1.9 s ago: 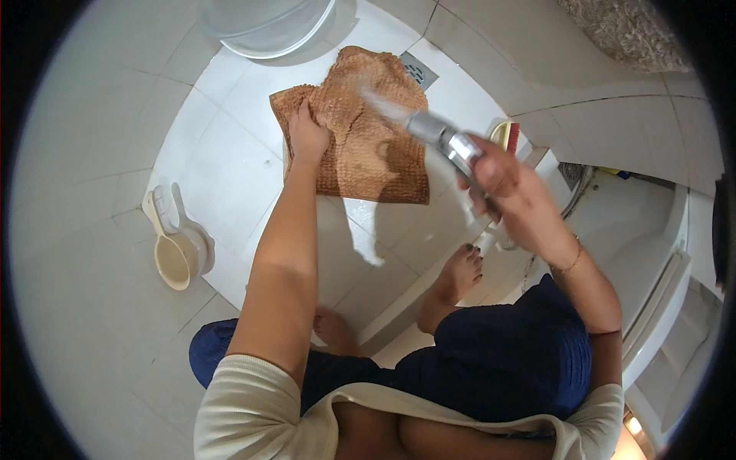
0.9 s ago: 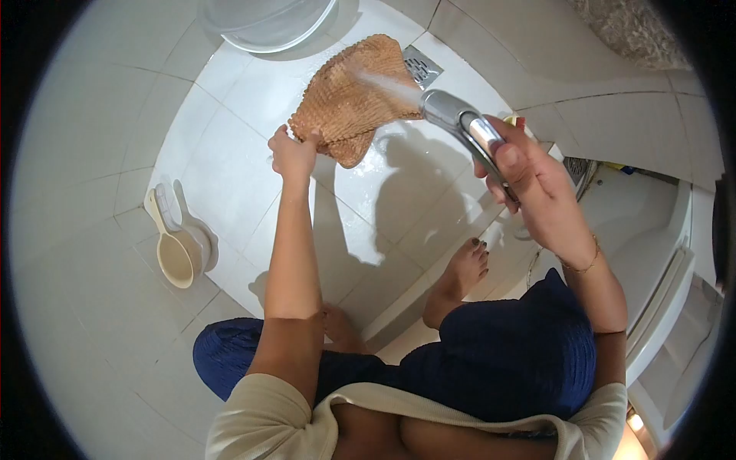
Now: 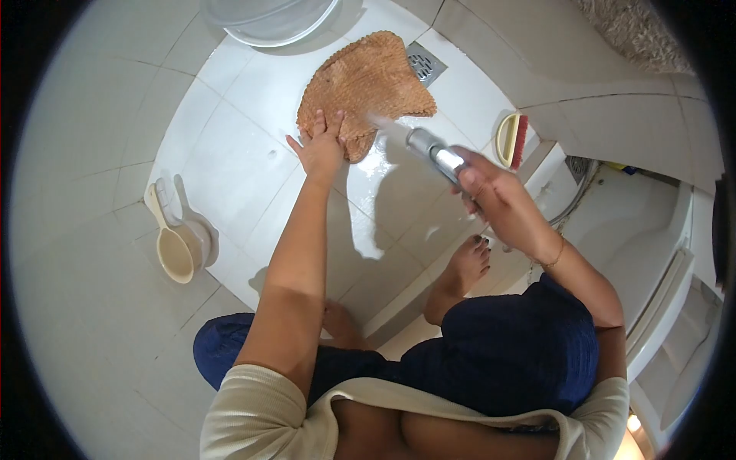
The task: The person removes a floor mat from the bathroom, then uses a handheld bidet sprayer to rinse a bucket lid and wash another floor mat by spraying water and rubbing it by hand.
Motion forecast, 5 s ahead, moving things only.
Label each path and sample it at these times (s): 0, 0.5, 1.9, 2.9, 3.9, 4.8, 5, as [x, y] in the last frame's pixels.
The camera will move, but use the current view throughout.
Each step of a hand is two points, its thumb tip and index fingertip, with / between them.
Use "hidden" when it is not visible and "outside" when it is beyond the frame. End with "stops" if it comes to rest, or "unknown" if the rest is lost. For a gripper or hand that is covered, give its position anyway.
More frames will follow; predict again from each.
brown textured floor mat: hidden hidden [362, 90] [379, 103] [377, 113] [446, 79] [454, 74]
chrome handheld bidet sprayer: [444, 159] [480, 139] [495, 128] [475, 160] [478, 151] [595, 139] [587, 131]
right hand: [461, 174]/[445, 152] [497, 151]/[480, 143] [514, 144]/[485, 122] [491, 171]/[468, 170] [496, 160]/[472, 156] [622, 169]/[570, 140] [618, 158]/[570, 128]

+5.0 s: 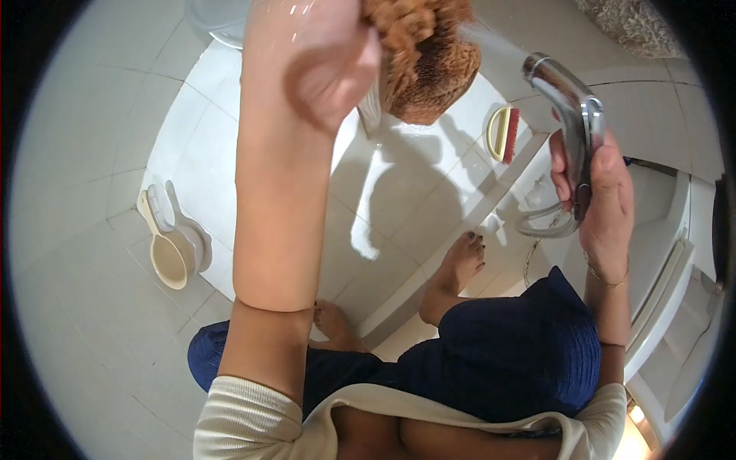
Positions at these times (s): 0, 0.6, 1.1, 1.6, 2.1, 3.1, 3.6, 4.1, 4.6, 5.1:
brown textured floor mat: [425, 60] [358, 97] [361, 98] [373, 85] [351, 90] [340, 107] [337, 108] [339, 104] [340, 106] [340, 111]
chrome handheld bidet sprayer: [578, 117] [441, 170] [462, 144] [510, 124] [465, 139] [432, 178] [436, 175] [433, 184] [434, 186] [468, 129]
left hand: outside [381, 84]/[380, 96] [369, 121]/[350, 109] [315, 39]/[321, 35] [355, 126]/[360, 105] [330, 150]/[300, 158] [341, 159]/[315, 167] [347, 154]/[344, 145] [341, 141]/[340, 137] [325, 136]/[324, 133]
right hand: [613, 144]/[560, 115] [463, 188]/[442, 164] [481, 158]/[462, 149] [535, 146]/[497, 121] [485, 152]/[464, 144] [461, 181]/[436, 170] [454, 185]/[433, 172] [454, 183]/[436, 172] [446, 199]/[426, 189] [485, 144]/[457, 136]

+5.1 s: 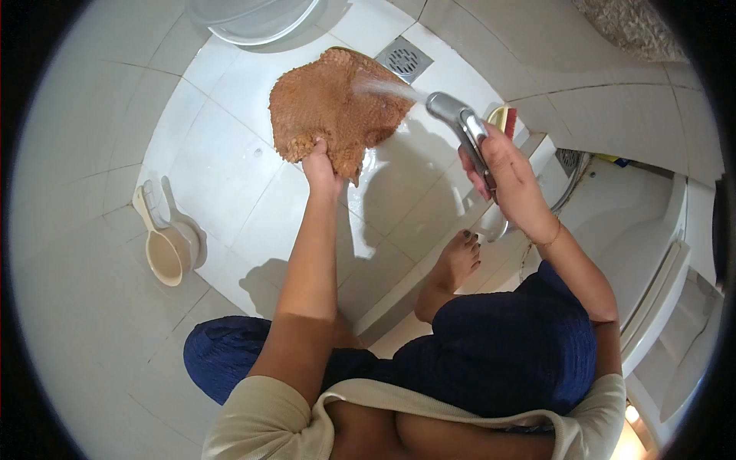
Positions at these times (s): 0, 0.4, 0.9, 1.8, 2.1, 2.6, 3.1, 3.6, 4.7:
brown textured floor mat: [338, 108] [339, 110] [339, 111] [385, 57] [331, 115] [316, 117] [319, 128] [325, 131] [341, 134]
chrome handheld bidet sprayer: [468, 127] [461, 121] [462, 126] [552, 119] [486, 144] [425, 162] [440, 144] [433, 165] [460, 145]
left hand: [323, 133]/[323, 130] [346, 133]/[340, 134] [341, 134]/[337, 139] [336, 26]/[352, 20] [293, 154]/[281, 144] [365, 163]/[361, 137] [349, 196]/[354, 188] [331, 121]/[314, 94] [337, 109]/[322, 80]
right hand: [485, 142]/[457, 134] [486, 132]/[453, 124] [490, 143]/[455, 129] [588, 140]/[538, 117] [500, 167]/[471, 153] [442, 186]/[427, 158] [453, 169]/[434, 149] [451, 187]/[430, 169] [474, 163]/[452, 154]

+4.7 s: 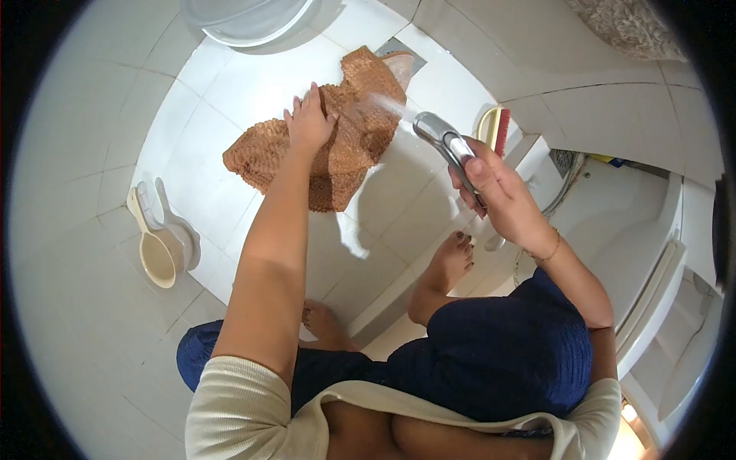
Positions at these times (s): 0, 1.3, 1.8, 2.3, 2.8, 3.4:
brown textured floor mat: [333, 136] [341, 99] [331, 96] [342, 101] [352, 104] [354, 104]
chrome handheld bidet sprayer: [452, 146] [471, 135] [432, 136] [479, 107] [461, 132] [433, 171]
left hand: [330, 110]/[315, 81] [318, 121]/[311, 97] [344, 144]/[356, 117] [407, 119]/[406, 115] [337, 120]/[328, 109] [358, 123]/[336, 116]
right hand: [466, 164]/[444, 155] [491, 148]/[462, 141] [450, 148]/[431, 140] [500, 118]/[472, 131] [482, 144]/[455, 135] [456, 184]/[427, 170]

